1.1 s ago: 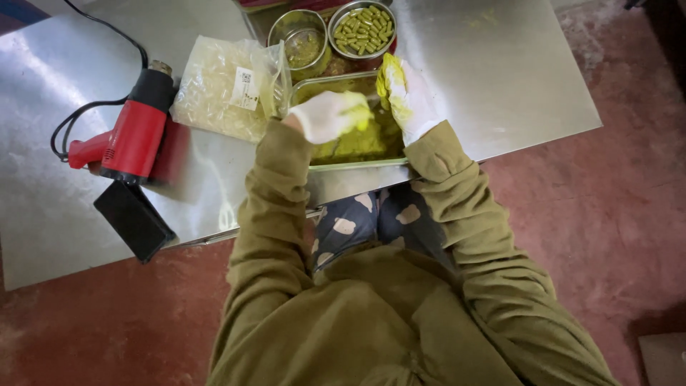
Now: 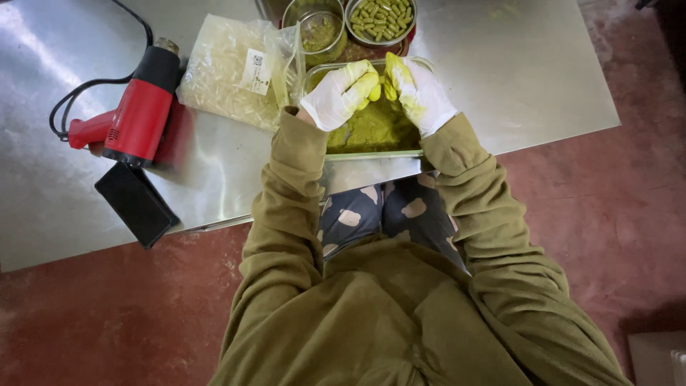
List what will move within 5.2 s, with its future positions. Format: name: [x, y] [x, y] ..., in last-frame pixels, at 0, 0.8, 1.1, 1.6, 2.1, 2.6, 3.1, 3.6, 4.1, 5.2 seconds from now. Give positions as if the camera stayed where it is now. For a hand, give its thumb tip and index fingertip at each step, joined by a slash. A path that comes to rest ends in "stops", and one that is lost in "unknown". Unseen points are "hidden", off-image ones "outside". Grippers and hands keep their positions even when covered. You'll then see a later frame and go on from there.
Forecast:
small capsule with green powder: [381, 79] hidden hidden hidden hidden hidden hidden hidden [390, 66] [391, 66]
left hand: [374, 79]/[372, 95] [398, 131]/[390, 130] [393, 125]/[388, 125] [399, 123]/[398, 121] [409, 135]/[394, 124] [398, 135]/[386, 131] [399, 129]/[394, 127] [386, 96]/[384, 105] [383, 63]/[382, 79] [386, 59]/[389, 71]
right hand: [393, 63]/[389, 81] [423, 42]/[413, 39] [422, 44]/[411, 43] [420, 45]/[406, 38] [420, 49]/[411, 38] [421, 45]/[410, 33] [418, 44]/[407, 31] [406, 54]/[394, 60] [402, 60]/[392, 61] [397, 59]/[391, 62]

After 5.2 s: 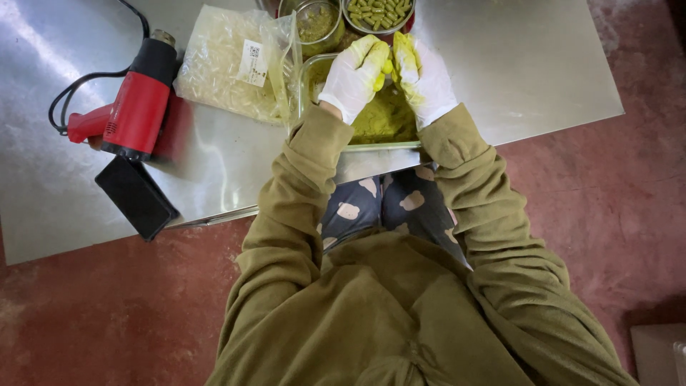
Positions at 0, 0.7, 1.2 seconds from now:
right hand: [398, 48]/[391, 51] [401, 51]/[385, 49] [405, 44]/[402, 67]

